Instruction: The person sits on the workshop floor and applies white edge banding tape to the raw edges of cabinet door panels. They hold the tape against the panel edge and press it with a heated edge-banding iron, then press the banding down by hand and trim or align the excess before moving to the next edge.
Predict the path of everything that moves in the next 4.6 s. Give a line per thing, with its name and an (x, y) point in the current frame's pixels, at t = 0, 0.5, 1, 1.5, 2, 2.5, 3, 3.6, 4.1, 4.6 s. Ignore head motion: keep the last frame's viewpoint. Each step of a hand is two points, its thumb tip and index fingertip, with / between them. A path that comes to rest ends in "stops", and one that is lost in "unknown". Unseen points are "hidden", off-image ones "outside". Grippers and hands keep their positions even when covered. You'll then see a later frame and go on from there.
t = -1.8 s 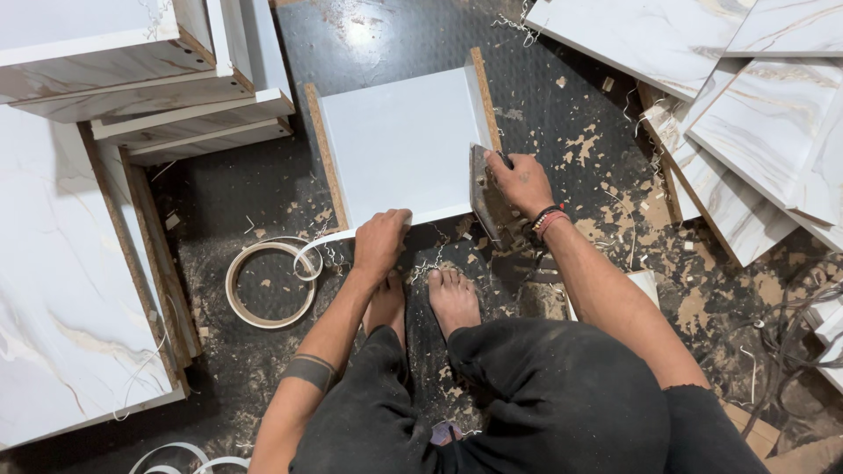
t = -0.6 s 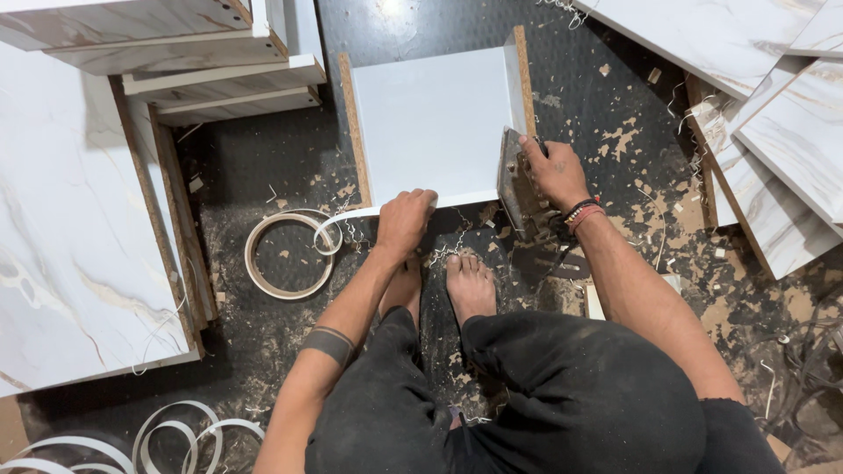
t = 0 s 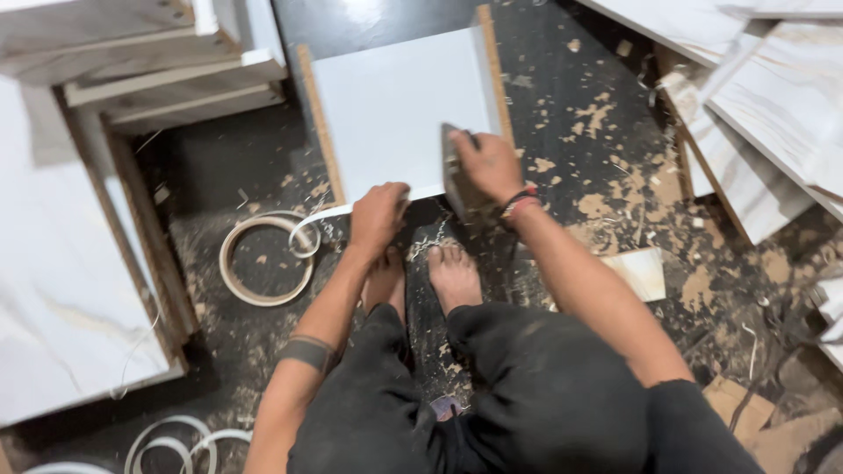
edge-banding iron with black handle: (464, 176) (465, 179) (503, 172) (409, 183) (377, 183) (365, 188) stops
left hand: (406, 204)/(406, 192) (400, 203)/(399, 191) (407, 201)/(406, 193) (361, 204)/(357, 197) (341, 207)/(333, 196) (346, 204)/(340, 202) (348, 207)/(341, 207) (344, 203)/(341, 203) (342, 204)/(339, 204) (338, 199)/(339, 200)
right hand: (454, 135)/(466, 151) (453, 138)/(468, 152) (499, 131)/(519, 147) (384, 149)/(413, 165) (353, 148)/(386, 166) (344, 154)/(378, 172) (342, 162)/(377, 177) (340, 162)/(373, 173) stops

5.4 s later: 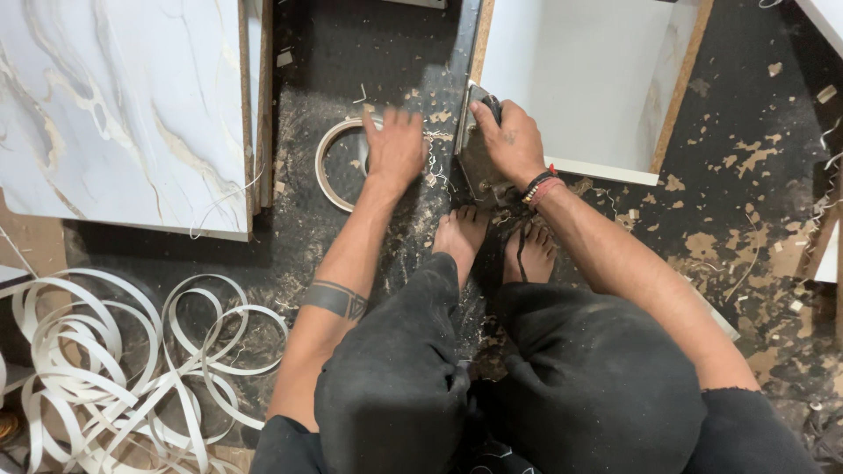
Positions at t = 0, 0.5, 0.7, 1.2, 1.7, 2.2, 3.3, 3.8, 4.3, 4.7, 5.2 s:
edge-banding iron with black handle: (483, 144) (493, 147) (519, 152) (612, 169) (621, 174) (619, 172) (664, 197) (708, 317) (722, 313) stops
left hand: (422, 142)/(414, 123) (429, 134)/(441, 108) (460, 142)/(467, 127) (480, 158)/(480, 152) (505, 158)/(501, 148) (480, 157)/(484, 153) (473, 163)/(476, 152) (476, 162)/(482, 148) (550, 132)/(557, 109) (528, 136)/(525, 108) (504, 136)/(503, 104)
right hand: (474, 104)/(495, 127) (482, 107)/(501, 127) (516, 111)/(532, 132) (630, 130)/(635, 150) (640, 131)/(644, 156) (638, 130)/(643, 157) (674, 166)/(680, 183) (721, 290)/(715, 304) (560, 121)/(563, 132) (545, 133)/(556, 144) (589, 146)/(593, 147)

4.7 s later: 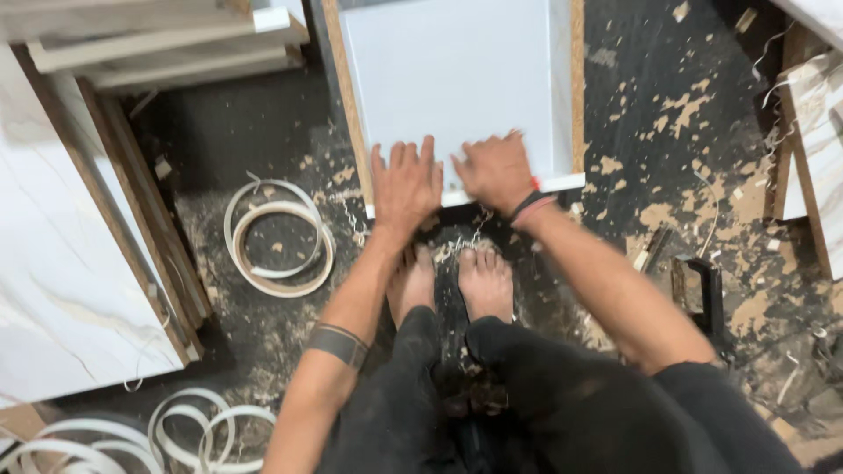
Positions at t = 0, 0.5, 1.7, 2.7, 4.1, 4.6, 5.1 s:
white laminated drawer box: (456, 90) (456, 90) (456, 90) (459, 108) (466, 116) stops
roll of white edge banding tape: (279, 244) (279, 244) (279, 244) (279, 244) (278, 256) (289, 263) (294, 256)
left hand: (438, 167)/(425, 138) (411, 178)/(399, 144) (432, 204)/(445, 171) (418, 212)/(432, 182) (377, 240)/(377, 221) (414, 254)/(413, 233) (402, 245)/(380, 216)
right hand: (454, 158)/(471, 163) (503, 159)/(510, 156) (467, 219)/(458, 182) (521, 208)/(524, 157) (440, 271)/(431, 243) (479, 251)/(473, 242) (477, 245)/(470, 243)

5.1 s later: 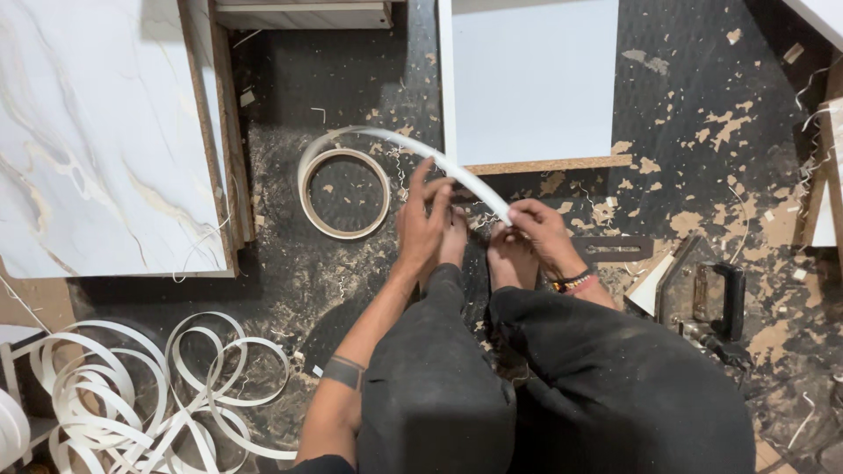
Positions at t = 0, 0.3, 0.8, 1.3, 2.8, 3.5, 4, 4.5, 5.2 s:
edge-banding iron with black handle: (702, 292) (702, 292) (702, 292) (702, 292) (702, 292) (702, 292) (702, 292) (702, 292) (677, 272)
roll of white edge banding tape: (345, 192) (346, 184) (347, 191) (376, 164) (331, 148) (329, 146) stops
left hand: (447, 193)/(432, 166) (380, 217)/(378, 200) (341, 232)/(344, 219) (363, 214)/(368, 208) (453, 173)/(459, 162) (448, 171)/(462, 157) (515, 179)/(535, 164) stops
right hand: (514, 213)/(507, 212) (522, 212)/(518, 209) (522, 207)/(522, 203) (518, 208)/(516, 203) (623, 166)/(627, 155) (632, 161)/(632, 156) (628, 163)/(631, 158) (663, 172)/(669, 162) (707, 251)/(706, 255)

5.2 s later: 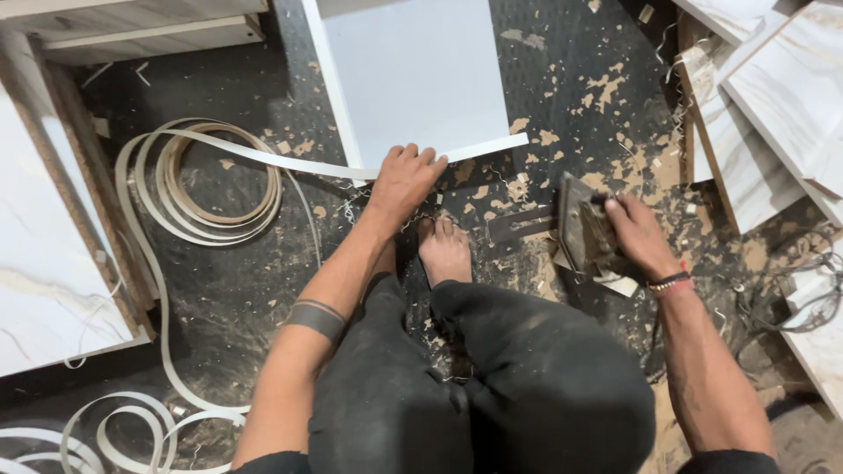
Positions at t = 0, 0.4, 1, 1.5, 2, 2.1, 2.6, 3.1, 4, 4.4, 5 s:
edge-banding iron with black handle: (590, 230) (514, 143) (511, 137) (516, 137) (475, 143) (452, 148) (389, 165) (379, 165) stops
left hand: (428, 175)/(441, 158) (429, 173)/(442, 156) (416, 179)/(423, 167) (401, 180)/(414, 169) (396, 175)/(399, 171) (388, 178)/(390, 172) (353, 185)/(349, 177) (353, 179)/(348, 179) (368, 166)/(365, 173) (358, 174)/(354, 180) (350, 192)/(354, 193)
right hand: (610, 205)/(611, 209) (533, 113)/(543, 115) (522, 107)/(537, 105) (523, 107)/(537, 101) (479, 116)/(499, 110) (452, 122)/(475, 118) (382, 133)/(405, 129) (378, 135)/(402, 130) stops

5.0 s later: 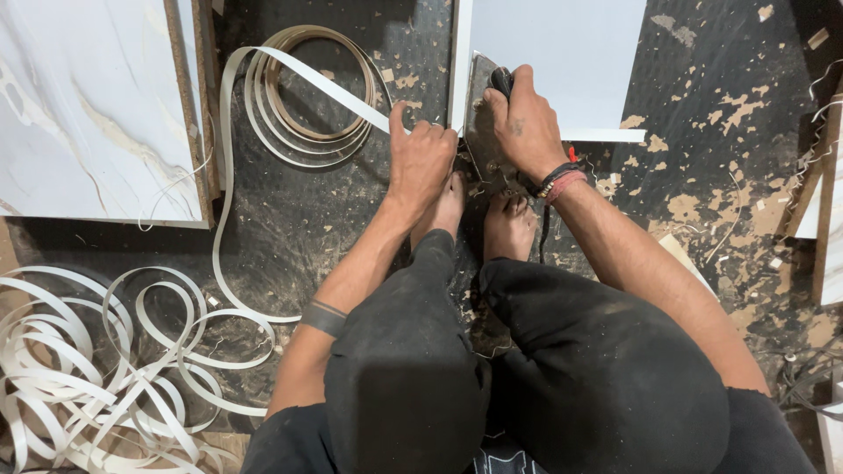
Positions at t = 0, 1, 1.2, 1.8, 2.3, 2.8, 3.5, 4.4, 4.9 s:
edge-banding iron with black handle: (493, 121) (493, 119) (492, 119) (533, 122) (664, 152) (693, 287) (712, 284) stops
left hand: (443, 142)/(445, 144) (424, 170)/(414, 138) (426, 162)/(427, 133) (463, 141)/(468, 118) (468, 139)/(464, 128) (482, 145)/(484, 122) (475, 137)/(487, 123) (508, 111)/(504, 78) (497, 160)/(514, 121)
right hand: (491, 90)/(516, 90) (489, 91)/(515, 89) (490, 90)/(515, 90) (534, 95)/(562, 91) (674, 130)/(689, 132) (706, 263)/(717, 269) (581, 146)/(588, 136) (585, 105)/(586, 129) (547, 115)/(557, 132)

